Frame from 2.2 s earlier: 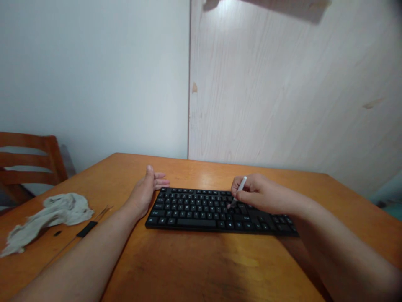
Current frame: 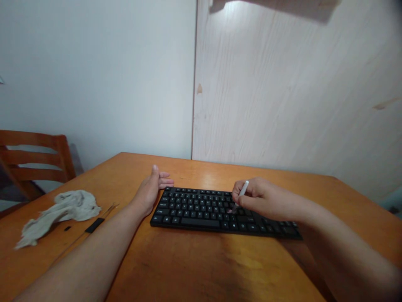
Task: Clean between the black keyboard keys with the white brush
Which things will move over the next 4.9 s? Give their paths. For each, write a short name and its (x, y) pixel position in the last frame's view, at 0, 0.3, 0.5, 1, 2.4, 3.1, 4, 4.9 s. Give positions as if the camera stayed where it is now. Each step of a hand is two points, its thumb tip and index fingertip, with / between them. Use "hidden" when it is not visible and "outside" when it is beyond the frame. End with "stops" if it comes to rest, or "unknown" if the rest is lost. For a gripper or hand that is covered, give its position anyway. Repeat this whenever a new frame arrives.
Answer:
white brush with pink bristles: (240, 196) (243, 202) (239, 198) (235, 183) (233, 184) (239, 203) (231, 184) (232, 203)
right hand: (238, 202)/(236, 206) (239, 205)/(239, 210) (236, 199)/(236, 204) (231, 185)/(231, 191) (230, 186)/(229, 192) (234, 207)/(234, 212) (227, 186)/(226, 192) (227, 200)/(228, 207)

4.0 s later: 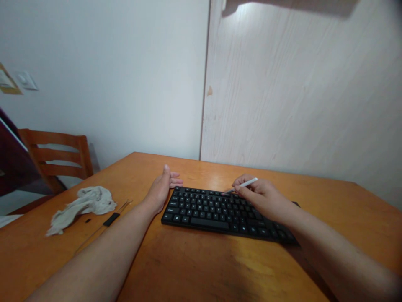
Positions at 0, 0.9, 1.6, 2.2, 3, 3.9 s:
white brush with pink bristles: (241, 186) (242, 205) (236, 189) (234, 196) (236, 201) (233, 205)
right hand: (237, 187)/(236, 193) (237, 202)/(237, 208) (233, 190)/(231, 196) (232, 196)/(231, 202) (232, 199)/(233, 206) (226, 206)/(229, 212)

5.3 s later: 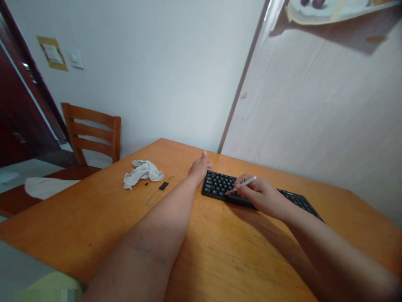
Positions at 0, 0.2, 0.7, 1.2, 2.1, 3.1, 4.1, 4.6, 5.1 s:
white brush with pink bristles: (241, 186) (240, 185) (247, 167) (246, 172) (249, 172) (246, 174) (241, 176) stops
right hand: (236, 186)/(237, 192) (236, 186)/(237, 191) (241, 165)/(245, 168) (240, 172)/(241, 178) (243, 173)/(245, 178) (240, 173)/(241, 178) (236, 175)/(236, 181) stops

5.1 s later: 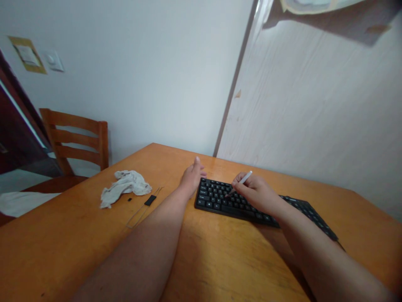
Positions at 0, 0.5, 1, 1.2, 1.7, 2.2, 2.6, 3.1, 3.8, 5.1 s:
white brush with pink bristles: (239, 184) (233, 182) (239, 187) (248, 177) (261, 164) (272, 160) (274, 159) (267, 159) (279, 159) (271, 161)
left hand: (196, 158)/(205, 169) (197, 158)/(204, 169) (198, 158)/(205, 169) (202, 158)/(206, 167) (240, 160)/(245, 177) (255, 170)/(249, 186) (251, 171)/(245, 161) (252, 170)/(252, 177) (240, 166)/(235, 176) (226, 163)/(221, 174)
right hand: (234, 182)/(235, 189) (228, 181)/(227, 185) (233, 184)/(235, 190) (242, 170)/(244, 179) (260, 156)/(256, 170) (276, 148)/(268, 160) (278, 146)/(270, 157) (264, 153)/(256, 162) (277, 150)/(273, 158) (269, 155)/(266, 160)

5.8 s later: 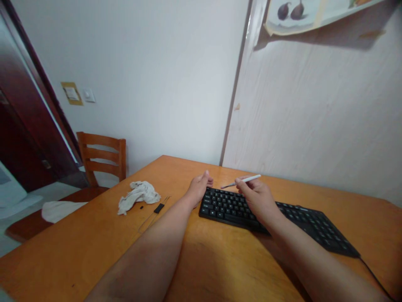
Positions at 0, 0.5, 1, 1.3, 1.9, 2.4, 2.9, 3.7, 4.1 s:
white brush with pink bristles: (241, 182) (228, 192) (229, 190) (234, 194) (227, 191) (233, 197) (232, 197) (226, 202) (231, 198)
right hand: (237, 180)/(235, 184) (224, 193)/(223, 196) (226, 191)/(226, 195) (228, 191)/(229, 199) (223, 192)/(222, 191) (228, 191)/(230, 200) (226, 193)/(227, 201) (221, 201)/(221, 208) (226, 196)/(227, 204)

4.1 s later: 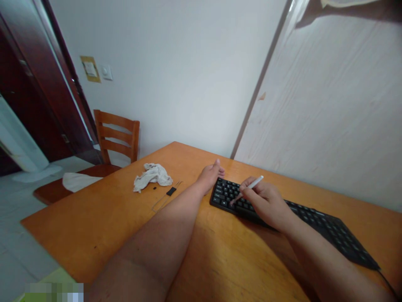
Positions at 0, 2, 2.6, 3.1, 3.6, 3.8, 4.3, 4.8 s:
white brush with pink bristles: (247, 190) (227, 174) (223, 184) (229, 170) (228, 171) (227, 177) (228, 185) (233, 173)
right hand: (242, 187)/(241, 196) (221, 175)/(222, 180) (216, 182)/(215, 187) (223, 167)/(225, 173) (224, 171)/(225, 175) (222, 177)/(223, 182) (223, 182)/(223, 187) (229, 168)/(231, 175)

